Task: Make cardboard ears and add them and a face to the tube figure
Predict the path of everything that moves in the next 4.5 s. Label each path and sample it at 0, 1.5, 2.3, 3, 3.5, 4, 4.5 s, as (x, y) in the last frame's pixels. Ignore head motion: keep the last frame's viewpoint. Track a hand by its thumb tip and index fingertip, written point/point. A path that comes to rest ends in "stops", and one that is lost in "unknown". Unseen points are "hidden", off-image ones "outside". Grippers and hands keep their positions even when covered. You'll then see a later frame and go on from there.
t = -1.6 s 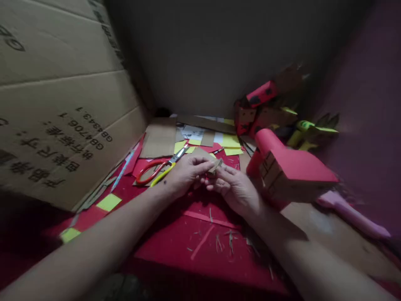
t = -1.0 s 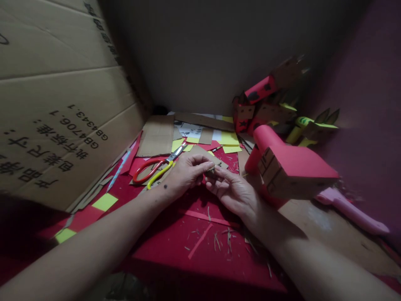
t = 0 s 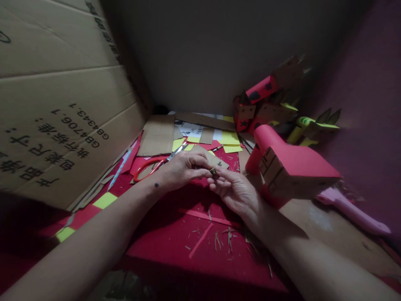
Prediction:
small cardboard ear piece: (214, 171) (208, 173) (213, 165) (215, 162) (215, 162) (218, 159) (220, 160)
small cardboard ear piece: (214, 171) (208, 173) (213, 165) (215, 162) (215, 162) (217, 158) (212, 154)
left hand: (213, 174)/(218, 174) (207, 163)/(205, 172) (212, 168)/(212, 175) (216, 169)/(220, 175) (215, 165)/(211, 173) (218, 169)/(218, 161) (210, 159)/(206, 171)
right hand: (212, 166)/(214, 169) (201, 181)/(202, 177) (207, 173)/(203, 161) (217, 165)/(212, 158) (213, 169)/(217, 152) (214, 165)/(220, 155) (217, 163)/(222, 155)

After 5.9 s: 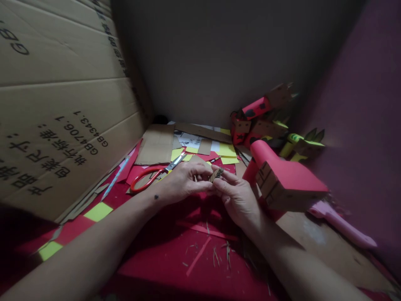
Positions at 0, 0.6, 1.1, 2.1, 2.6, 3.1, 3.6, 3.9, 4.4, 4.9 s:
small cardboard ear piece: (216, 175) (215, 177) (215, 178) (204, 192) (214, 178) (213, 178) (203, 164) (205, 167) (210, 174) (215, 181)
small cardboard ear piece: (214, 175) (215, 177) (215, 178) (204, 192) (214, 178) (213, 178) (203, 164) (205, 167) (210, 174) (215, 181)
left hand: (216, 186)/(216, 187) (215, 189)/(207, 192) (212, 191)/(207, 191) (196, 208)/(203, 203) (220, 192)/(216, 192) (217, 189)/(210, 199) (204, 166)/(201, 177) (206, 172)/(206, 181) (214, 181)/(213, 192) (216, 197)/(217, 197)
right hand: (213, 180)/(212, 165) (209, 185)/(208, 169) (209, 185)/(209, 171) (205, 191)/(204, 190) (214, 179)/(213, 178) (212, 181)/(215, 187) (218, 197)/(213, 181) (214, 185)/(211, 174) (212, 180)/(211, 175) (215, 180)/(216, 177)

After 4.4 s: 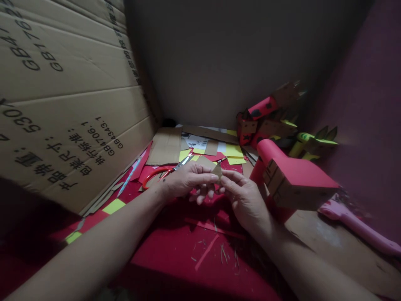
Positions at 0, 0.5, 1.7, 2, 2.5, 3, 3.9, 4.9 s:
small cardboard ear piece: (217, 172) (221, 179) (223, 176) (220, 176) (221, 175) (222, 174) (222, 174) (217, 166)
small cardboard ear piece: (217, 172) (221, 179) (222, 175) (219, 176) (220, 175) (221, 174) (222, 174) (226, 175)
left hand: (220, 179)/(219, 189) (223, 194)/(224, 195) (218, 183)/(215, 189) (216, 184)/(215, 188) (219, 184)/(216, 188) (224, 180)/(220, 186) (222, 181)/(221, 190) (216, 172)/(215, 170)
right hand: (219, 177)/(218, 173) (221, 178)/(222, 175) (220, 178)/(224, 175) (222, 175)/(225, 172) (224, 174)/(228, 172) (220, 178)/(225, 178) (218, 180)/(223, 177) (218, 179)/(222, 176)

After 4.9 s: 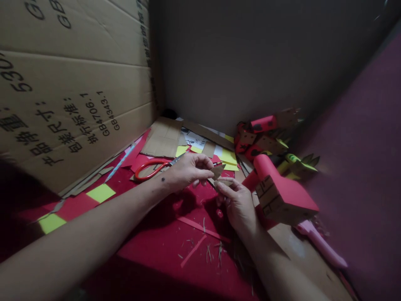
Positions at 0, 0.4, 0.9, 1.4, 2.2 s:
scissors with red and yellow handles: (162, 166) (162, 166) (170, 170) (173, 186) (185, 209)
small cardboard ear piece: (218, 171) (220, 178) (220, 183) (221, 182) (221, 186)
small cardboard ear piece: (224, 181) (207, 193) stops
left hand: (216, 177)/(215, 174) (220, 182)/(219, 180) (165, 175)/(161, 172) (176, 194)/(182, 184) (183, 218)/(190, 201)

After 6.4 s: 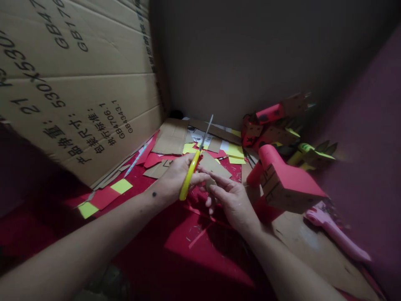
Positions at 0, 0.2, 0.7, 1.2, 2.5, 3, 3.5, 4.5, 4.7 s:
scissors with red and yellow handles: (195, 161) (194, 161) (190, 159) (194, 164) (198, 164) (186, 203) (186, 208) (182, 209) (182, 210)
left hand: (212, 177)/(204, 169) (211, 175)/(206, 164) (208, 169)/(202, 166) (211, 176)/(206, 161) (211, 175)/(207, 168) (184, 210)/(187, 202) (178, 223)/(185, 207) (175, 224)/(180, 211) (177, 223)/(181, 211)
right hand: (208, 186)/(204, 171) (212, 186)/(208, 173) (212, 187)/(215, 183) (208, 192)/(220, 180) (212, 180)/(212, 184) (217, 180)/(221, 178) (219, 179)/(219, 179) (216, 180)/(217, 182) (216, 180)/(216, 182)

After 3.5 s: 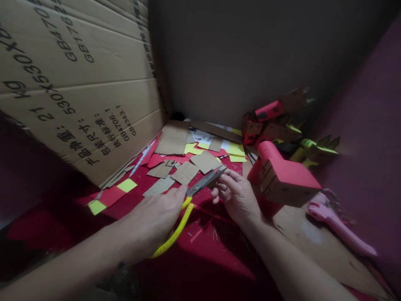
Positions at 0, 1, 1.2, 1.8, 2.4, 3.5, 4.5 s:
scissors with red and yellow handles: (185, 203) (182, 204) (182, 205) (180, 205) (176, 187) (170, 169) (170, 169)
small cardboard ear piece: (214, 180) (212, 182) (212, 183) (210, 184) (209, 183) (210, 180) (224, 175)
left hand: (179, 218)/(186, 204) (177, 219)/(181, 207) (179, 218)/(182, 208) (176, 215)/(179, 211) (176, 194)/(178, 190) (210, 186)/(207, 191) (224, 185)/(219, 182)
right hand: (217, 175)/(218, 176) (215, 176)/(215, 179) (215, 176)/(215, 179) (213, 177)/(216, 182) (214, 177)/(216, 181) (211, 179)/(215, 180) (228, 172)/(230, 173)

